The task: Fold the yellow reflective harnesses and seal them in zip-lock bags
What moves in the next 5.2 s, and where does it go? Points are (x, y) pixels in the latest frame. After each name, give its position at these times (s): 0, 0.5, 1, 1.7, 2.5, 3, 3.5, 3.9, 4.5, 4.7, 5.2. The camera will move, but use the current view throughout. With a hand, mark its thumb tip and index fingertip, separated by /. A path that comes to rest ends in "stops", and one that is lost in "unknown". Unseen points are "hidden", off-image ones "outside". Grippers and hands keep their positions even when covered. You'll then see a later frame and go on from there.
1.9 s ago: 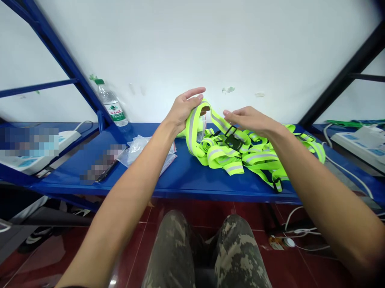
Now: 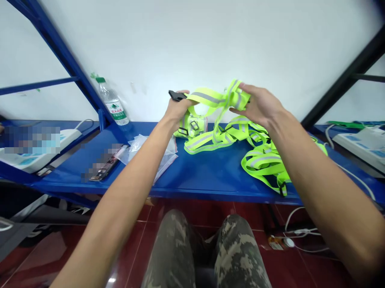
yellow reflective harness with black buckle: (214, 116) (206, 131) (209, 134) (215, 134) (210, 139) (208, 133) (218, 142) (218, 145) (216, 153) stops
left hand: (199, 101)/(195, 93) (179, 87)/(175, 92) (198, 98)/(192, 95) (215, 118)/(218, 112) (190, 101)/(191, 105) (181, 92)/(179, 93) (236, 126)/(239, 100) (230, 119)/(231, 119) (215, 137)/(208, 131) (216, 130)/(211, 131) (213, 128)/(209, 137)
right hand: (237, 87)/(231, 87) (231, 122)/(231, 111) (235, 115)/(237, 112) (222, 116)/(220, 116) (224, 127)/(223, 121) (235, 122)/(235, 114) (227, 110)/(230, 104) (232, 106)/(235, 95) (222, 125)/(222, 121) (224, 129)/(223, 126) (224, 129)/(222, 123)

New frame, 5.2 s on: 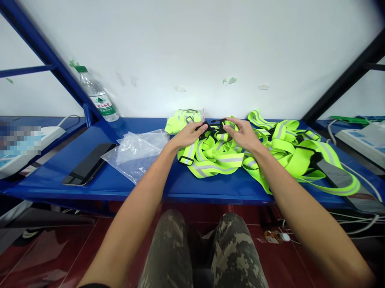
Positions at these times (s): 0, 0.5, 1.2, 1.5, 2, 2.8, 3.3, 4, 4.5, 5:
yellow reflective harness with black buckle: (214, 152) (213, 152) (215, 153) (211, 148) (223, 118) (219, 122) (207, 128) (208, 135) (225, 102) (209, 113)
left hand: (211, 126)/(206, 135) (212, 129)/(205, 138) (216, 136)/(214, 138) (198, 132)/(203, 123) (178, 97)/(174, 94) (183, 95)/(180, 91) unknown
right hand: (222, 126)/(220, 119) (225, 125)/(221, 118) (219, 132)/(213, 129) (234, 129)/(223, 121) (272, 95)/(270, 89) unknown

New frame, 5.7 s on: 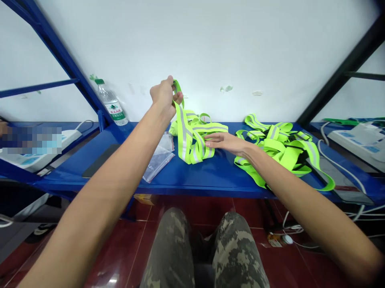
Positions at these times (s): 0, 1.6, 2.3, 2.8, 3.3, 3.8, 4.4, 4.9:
yellow reflective harness with black buckle: (194, 134) (213, 129) (206, 133) (212, 128) (217, 147) (215, 146) (218, 146) (217, 149)
left hand: (176, 69)/(172, 78) (173, 104)/(168, 109) (180, 116)/(170, 115) (174, 116)/(166, 112) (177, 147)/(180, 138) (209, 153)/(211, 136) (208, 148)/(214, 136) (208, 141)/(214, 131)

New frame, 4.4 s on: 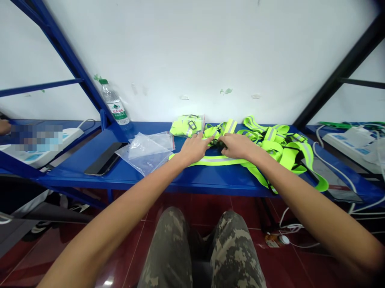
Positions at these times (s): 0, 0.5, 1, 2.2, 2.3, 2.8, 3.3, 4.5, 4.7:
yellow reflective harness with black buckle: (218, 146) (217, 148) (227, 152) (224, 141) (222, 139) (215, 132) (218, 96) (215, 132) (211, 134)
left hand: (208, 147)/(214, 136) (208, 140)/(214, 131) (226, 178)/(222, 153) (207, 148)/(210, 140) (208, 141)/(211, 133) (207, 130)/(211, 129) (193, 82)/(199, 79) (200, 139)/(212, 132) (211, 148)/(211, 141)
right hand: (225, 148)/(220, 143) (236, 143)/(223, 131) (247, 143)/(237, 141) (248, 146)/(246, 127) (238, 153)/(235, 125) (234, 124)/(228, 119) (232, 75)/(247, 82) (217, 144)/(218, 138) (222, 143)/(218, 138)

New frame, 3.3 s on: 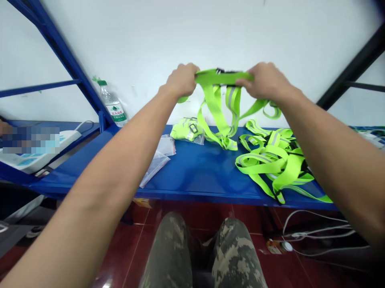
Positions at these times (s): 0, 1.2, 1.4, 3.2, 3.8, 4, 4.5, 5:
yellow reflective harness with black buckle: (221, 100) (218, 137) (214, 140) (220, 141) stops
left hand: (196, 86)/(202, 82) (203, 145)/(215, 137) (215, 155)/(214, 147) unknown
right hand: (237, 79)/(252, 86) (220, 150)/(221, 143) (226, 149)/(221, 143) (225, 155)/(222, 145) (229, 156)/(226, 146) (226, 158)/(225, 150) (228, 156)/(228, 154) (226, 153)/(229, 150)

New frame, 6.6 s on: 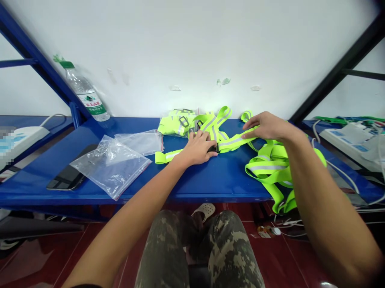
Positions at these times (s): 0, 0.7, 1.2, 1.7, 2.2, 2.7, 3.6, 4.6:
left hand: (217, 154)/(215, 148) (225, 149)/(219, 149) (219, 139)/(216, 132) (206, 129)/(201, 128) (216, 152)/(213, 148) (195, 162)/(192, 142) (190, 127)/(189, 109) (210, 142)/(207, 140)
right hand: (240, 138)/(241, 133) (221, 138)/(220, 120) (214, 142)/(213, 119) (227, 147)/(215, 142) (220, 153)/(215, 147) (215, 152)/(208, 150) (218, 152)/(208, 148) (221, 151)/(216, 143)

